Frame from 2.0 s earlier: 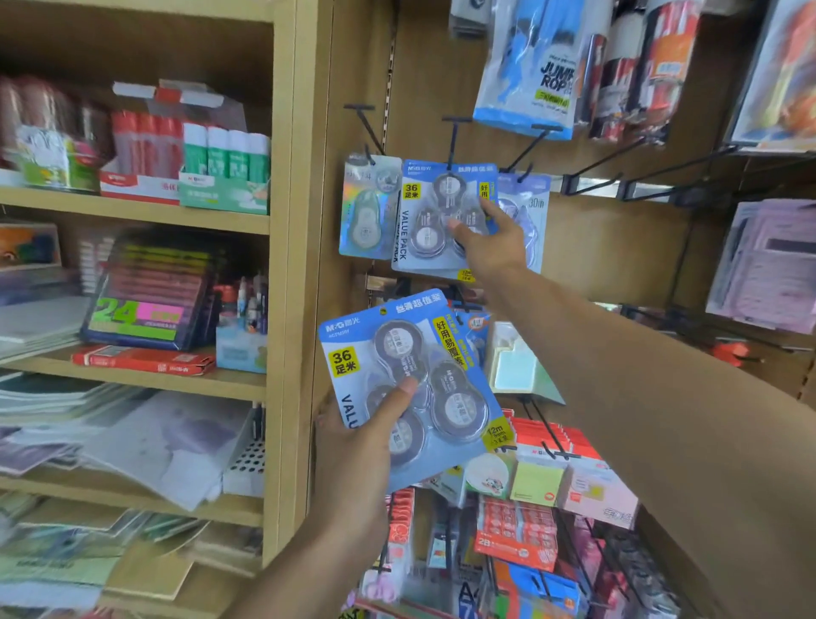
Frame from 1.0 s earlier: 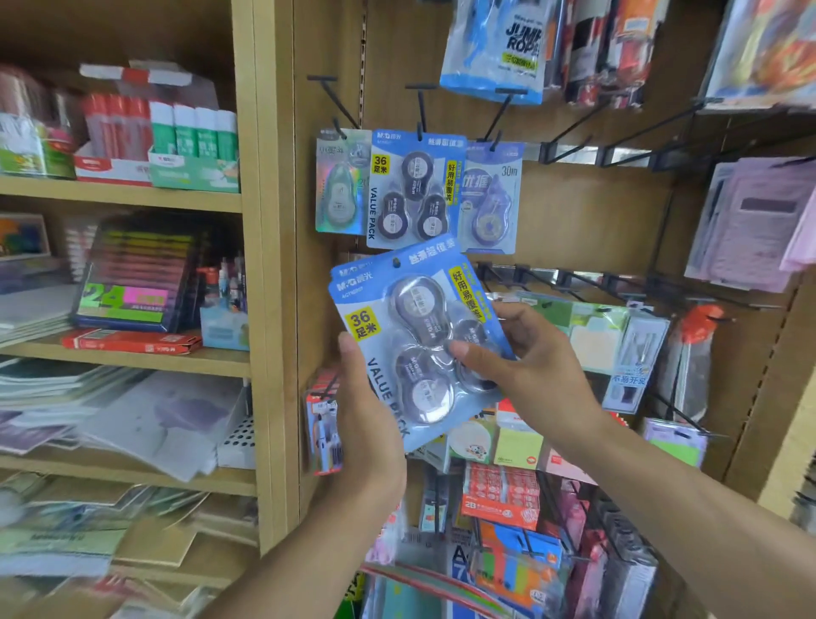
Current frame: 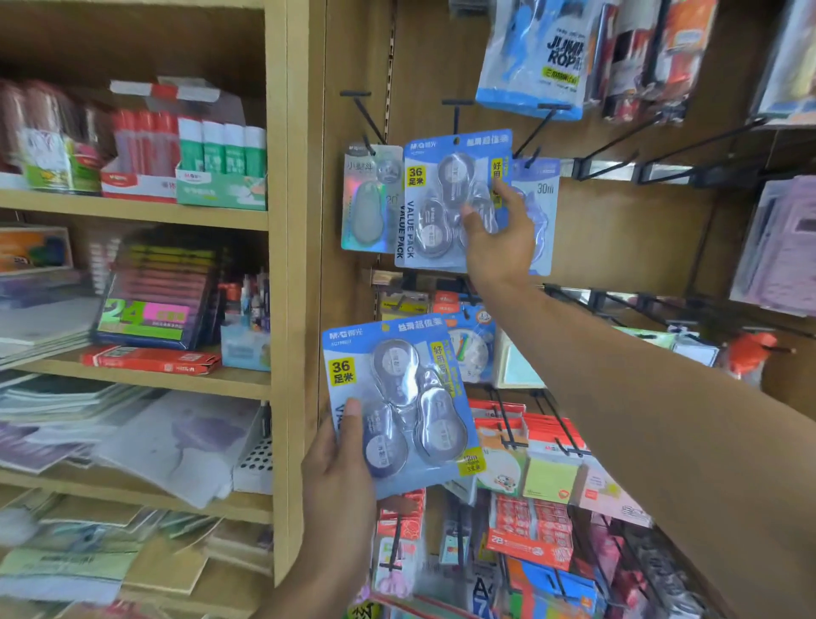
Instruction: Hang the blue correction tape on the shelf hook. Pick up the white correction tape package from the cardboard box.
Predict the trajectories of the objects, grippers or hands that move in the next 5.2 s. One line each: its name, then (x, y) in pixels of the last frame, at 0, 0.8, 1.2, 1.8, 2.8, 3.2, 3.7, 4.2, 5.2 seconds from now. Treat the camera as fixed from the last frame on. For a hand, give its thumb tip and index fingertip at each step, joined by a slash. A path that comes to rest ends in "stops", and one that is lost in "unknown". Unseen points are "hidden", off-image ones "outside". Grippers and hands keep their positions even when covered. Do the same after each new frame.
blue correction tape value pack: (403, 405) (442, 376) (454, 336) (449, 196) (450, 200) (447, 201) (445, 208) (454, 209) hidden
left hand: (352, 395)/(369, 390) (393, 370)/(417, 371) (402, 328)/(427, 331) (435, 223)/(400, 195) (428, 211)/(396, 186) (422, 216)/(395, 188) (434, 229)/(400, 208) (444, 299)/(428, 251) outside
right hand: (467, 205)/(492, 181) (461, 228)/(484, 199) (496, 283)/(497, 268) (461, 227)/(484, 185) (460, 220)/(492, 181) (448, 226)/(484, 177) (455, 247)/(483, 203) (479, 280)/(476, 252) outside

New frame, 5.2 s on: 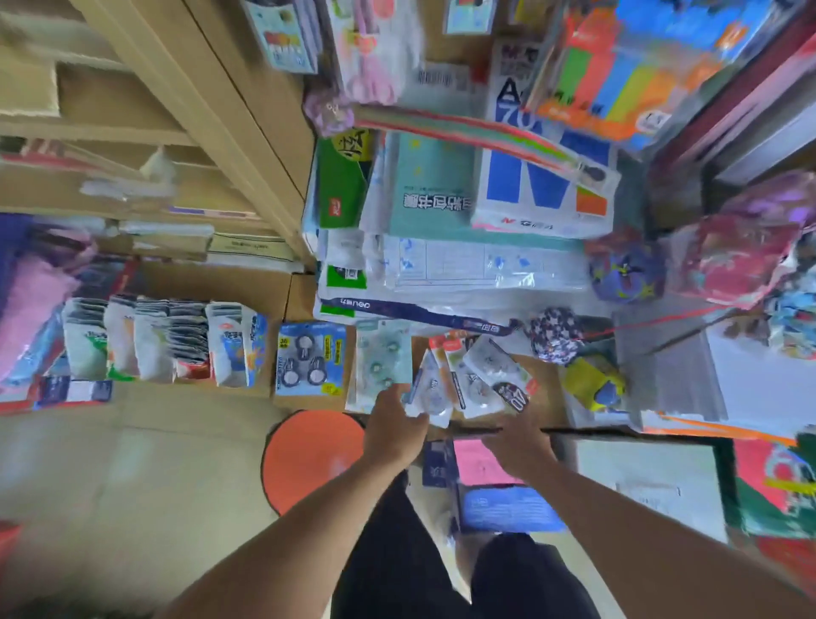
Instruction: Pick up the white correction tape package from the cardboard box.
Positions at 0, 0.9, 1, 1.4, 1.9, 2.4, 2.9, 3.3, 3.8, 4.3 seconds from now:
white and black correction tape pack: (497, 373) (479, 368) (477, 371) (472, 381) (476, 385) (497, 383) (497, 388) (504, 387) (447, 384) (421, 370)
left hand: (426, 412)/(410, 387) (444, 393)/(414, 375) (447, 385)/(419, 375) (461, 383)/(424, 375) (456, 400)/(429, 375) (447, 401)/(427, 357) (458, 398)/(421, 373) (457, 391)/(439, 374) (419, 361)/(432, 374) (398, 351)/(414, 368)
right hand: (489, 437)/(478, 429) (479, 380)/(492, 363) (476, 387)/(495, 368) (461, 402)/(499, 374) (464, 408)/(496, 389) (482, 407)/(501, 393) (481, 409)/(499, 398) (489, 415)/(496, 400) (437, 418)/(445, 381) (415, 399)/(415, 376)

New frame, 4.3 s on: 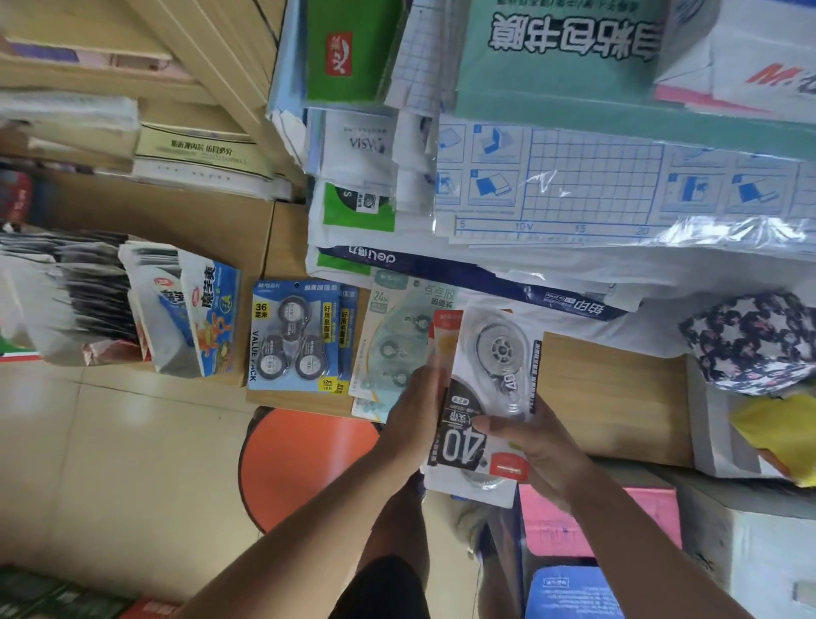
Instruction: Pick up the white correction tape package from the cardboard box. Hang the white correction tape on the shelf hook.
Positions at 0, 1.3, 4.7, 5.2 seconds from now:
white and black correction tape pack: (491, 393) (571, 438) hidden hidden
teal glue tape packs: (395, 345) (414, 384) hidden hidden
left hand: (444, 348)/(464, 370) (465, 434)/(439, 373) unknown
right hand: (472, 439)/(468, 386) (543, 529)/(525, 417) unknown

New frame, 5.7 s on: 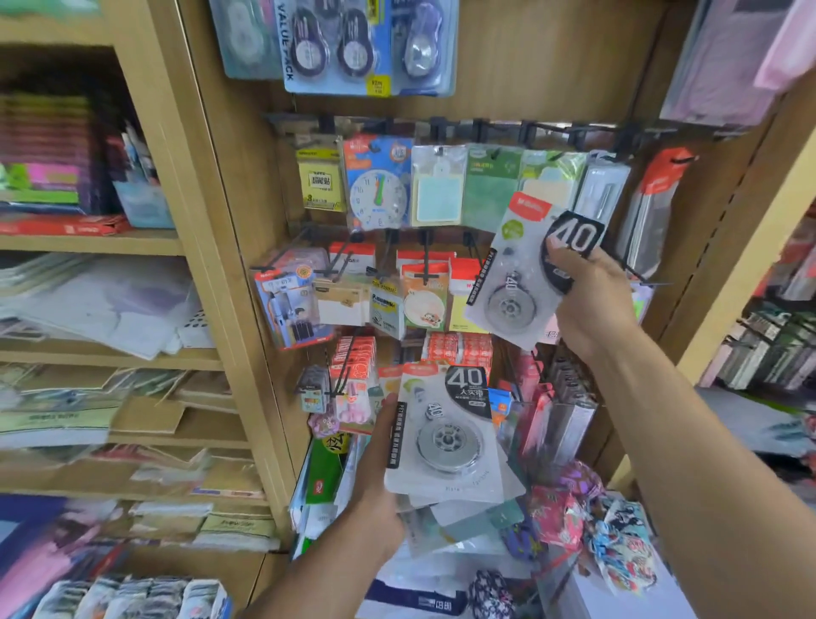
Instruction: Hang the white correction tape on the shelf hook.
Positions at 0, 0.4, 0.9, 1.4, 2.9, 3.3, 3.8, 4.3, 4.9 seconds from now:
white and black correction tape pack: (533, 271) (508, 217) (520, 143) (533, 16) (513, 14) stops
white and black correction tape pack: (445, 431) (456, 377) (478, 313) (511, 260) (483, 234) (504, 286) (528, 332) (560, 306) (546, 115)
white and orange correction tape pack: hidden hidden hidden hidden hidden hidden hidden (486, 349) (493, 296)
teal glue tape packs: (465, 526) (476, 477) (504, 419) (532, 372) (507, 335) (519, 382) (531, 437) (537, 437) (538, 398)
left hand: (399, 396)/(429, 413) (418, 368)/(455, 386) (437, 297)/(468, 330) (472, 244)/(507, 281) (443, 236)/(475, 247) (456, 278)/(489, 302) (471, 304)/(503, 336) (480, 305)/(504, 339) (454, 264)/(492, 287)
right hand: (544, 252)/(537, 244) (516, 195)/(526, 187) (546, 107)/(541, 86) outside (528, 2)/outside (478, 196)/(483, 170) (517, 336)/(518, 286) (554, 307)/(568, 258) (538, 150)/(600, 69)

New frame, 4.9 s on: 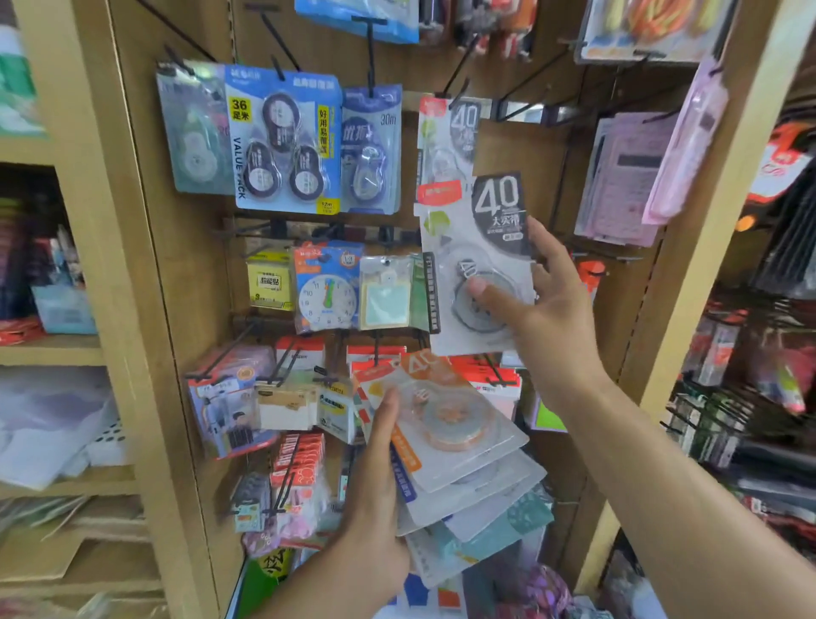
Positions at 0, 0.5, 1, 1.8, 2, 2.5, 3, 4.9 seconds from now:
white and black correction tape pack: (477, 264) (468, 128) (460, 132) (453, 150) (447, 154) (443, 171) (443, 171) hidden
white and orange correction tape pack: (440, 419) (441, 360) (433, 364) (431, 350) (420, 357) (416, 396) (451, 436) (447, 146)
white and blue correction tape pack: (453, 491) (466, 425) (452, 422) (448, 406) (434, 407) (438, 458) (462, 521) (372, 427)
teal glue tape packs: (491, 536) (487, 476) (478, 471) (481, 456) (469, 461) (480, 495) (500, 568) (449, 525)
left hand: (400, 390)/(440, 407) (398, 336)/(440, 358) (390, 338)/(434, 360) (392, 333)/(439, 353) (380, 343)/(424, 356) (379, 379)/(420, 388) (414, 435)/(410, 448) (309, 394)/(314, 386)
right hand: (473, 287)/(519, 222) (456, 139)/(499, 106) (457, 140)/(496, 115) (458, 157)/(486, 138) (450, 158)/(478, 139) (420, 340)/(410, 312) (469, 444)/(469, 388) (440, 163)/(477, 143)

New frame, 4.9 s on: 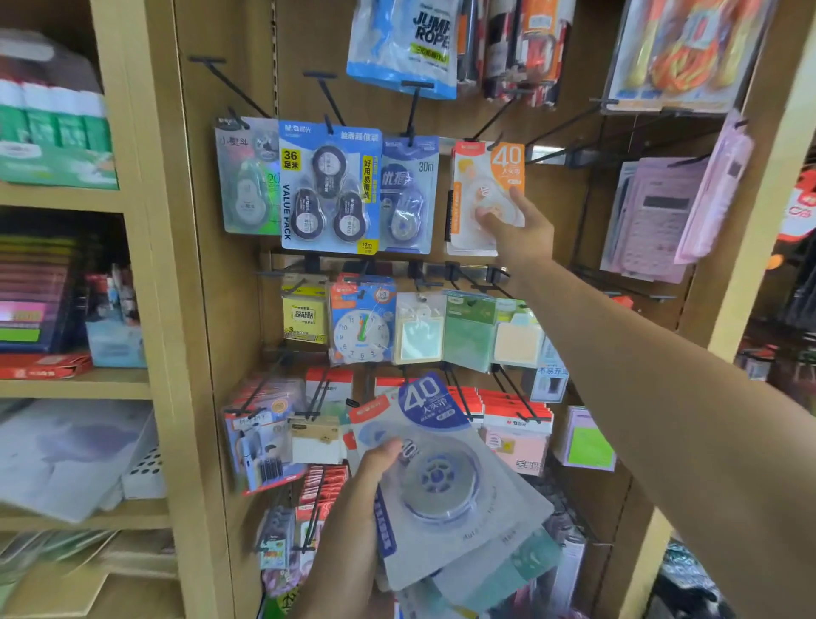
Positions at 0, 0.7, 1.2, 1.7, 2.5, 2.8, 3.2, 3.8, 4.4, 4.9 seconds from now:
white and orange correction tape pack: (487, 195) (472, 210) (472, 210) (472, 210) (472, 210) (472, 210) hidden hidden hidden hidden
white and blue correction tape pack: (436, 475) (424, 492) (491, 494) (535, 328) (511, 191) (503, 195) (487, 200) (488, 210) stops
white and blue correction tape pack: (504, 536) (479, 554) (431, 516) (477, 518) (470, 479) (467, 486) (425, 506) (442, 506) (528, 469) (497, 302)
teal glue tape packs: (504, 574) (481, 588) (464, 607) (415, 473) (404, 422) (395, 424) (367, 425) (376, 460) (456, 514) (429, 512)
left hand: (360, 436)/(359, 426) (409, 464)/(396, 453) (464, 482)/(416, 473) (473, 483)/(427, 459) (450, 449)/(422, 422) (445, 453)/(419, 431) (423, 479)/(382, 442) (438, 474)/(401, 454) (465, 508)/(417, 465) (440, 527)/(393, 464)
right hand: (478, 209)/(511, 189) (426, 429)/(433, 373) (487, 511)/(507, 450) (513, 365)/(571, 306) (489, 213)/(541, 181) (486, 207)/(524, 183) (474, 212)/(506, 192) (450, 543)/(446, 465) (518, 490)/(545, 445) (489, 325)/(538, 286)

